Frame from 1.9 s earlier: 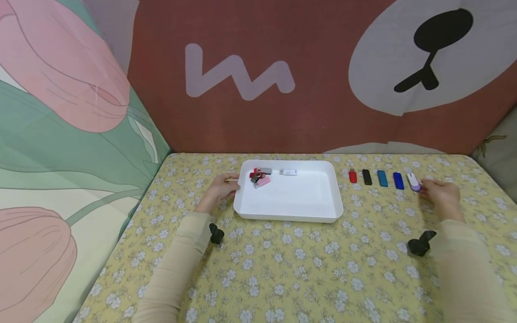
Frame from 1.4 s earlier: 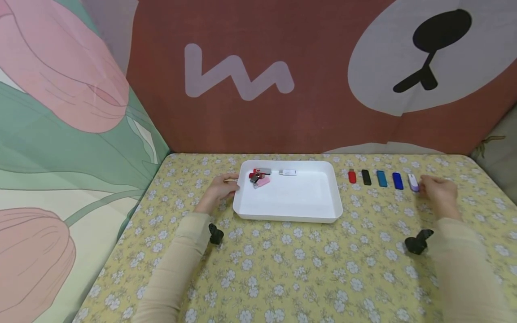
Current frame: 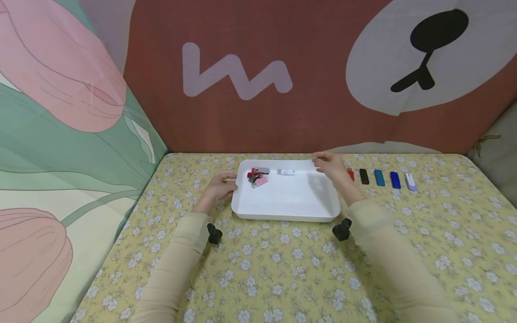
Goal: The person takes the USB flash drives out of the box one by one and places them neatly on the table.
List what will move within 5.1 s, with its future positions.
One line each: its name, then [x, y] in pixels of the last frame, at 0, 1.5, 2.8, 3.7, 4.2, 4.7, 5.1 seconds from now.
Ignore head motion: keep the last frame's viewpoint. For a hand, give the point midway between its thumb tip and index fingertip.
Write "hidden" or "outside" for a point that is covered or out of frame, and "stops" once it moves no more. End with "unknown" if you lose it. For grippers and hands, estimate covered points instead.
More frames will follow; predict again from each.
right hand: [316, 157] [295, 169] [295, 177] [294, 178] [294, 178] [295, 174] [295, 169]

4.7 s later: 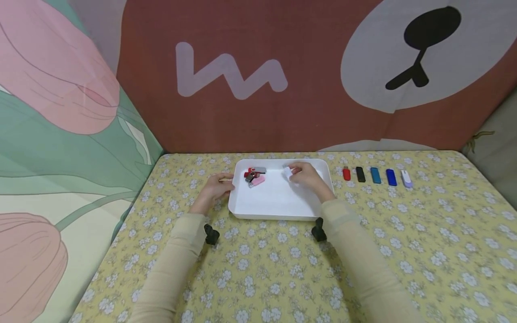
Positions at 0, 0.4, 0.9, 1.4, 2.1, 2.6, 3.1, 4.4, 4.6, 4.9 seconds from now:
white USB drive: [288, 173] [289, 170] [294, 170] [303, 167] [319, 169] [334, 167] [346, 173] [351, 189] stops
right hand: [291, 173] [291, 168] [296, 165] [306, 164] [320, 161] [336, 159] [349, 166] [353, 184] stops

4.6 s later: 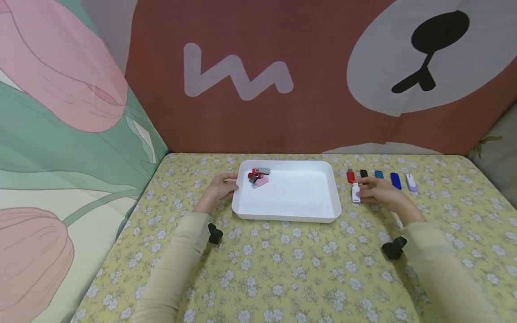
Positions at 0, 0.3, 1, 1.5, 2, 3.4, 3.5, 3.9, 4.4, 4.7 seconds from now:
right hand: [357, 188] [357, 188] [358, 189] [358, 189] [359, 189] [288, 174] [284, 175] [275, 177] [268, 179] [268, 180]

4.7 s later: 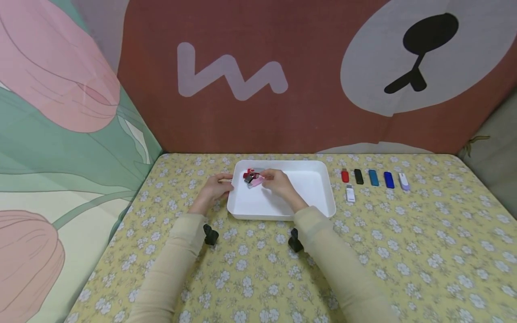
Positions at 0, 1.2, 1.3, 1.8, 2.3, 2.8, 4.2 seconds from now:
pink USB drive: [256, 182] [255, 189] [255, 189] [257, 189] [258, 188] [260, 184] [281, 172]
right hand: [263, 180] [260, 189] [260, 190] [260, 190] [262, 190] [264, 186] [282, 170]

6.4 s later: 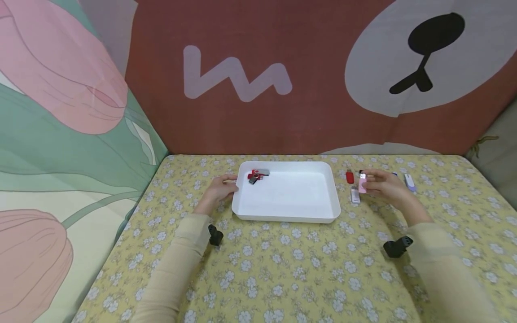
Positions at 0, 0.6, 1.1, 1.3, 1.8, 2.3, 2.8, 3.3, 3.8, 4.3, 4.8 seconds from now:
pink USB drive: [363, 183] [366, 189] [368, 192] [367, 194] stops
right hand: [365, 177] [370, 184] [371, 188] [371, 189] [372, 190] [372, 190] [372, 190] [372, 191] [374, 187] [361, 170] [336, 163]

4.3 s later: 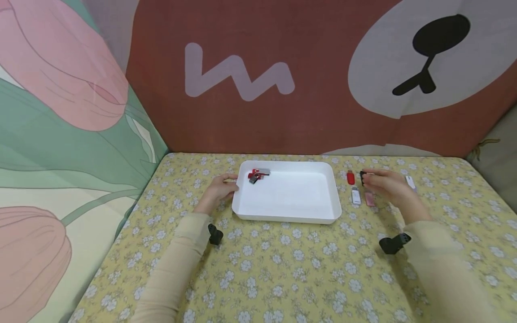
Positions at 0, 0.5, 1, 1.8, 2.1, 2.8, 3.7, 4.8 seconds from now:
right hand: [363, 172] [338, 163] [309, 166] [280, 171] [274, 174] [263, 180] [260, 182] [253, 188]

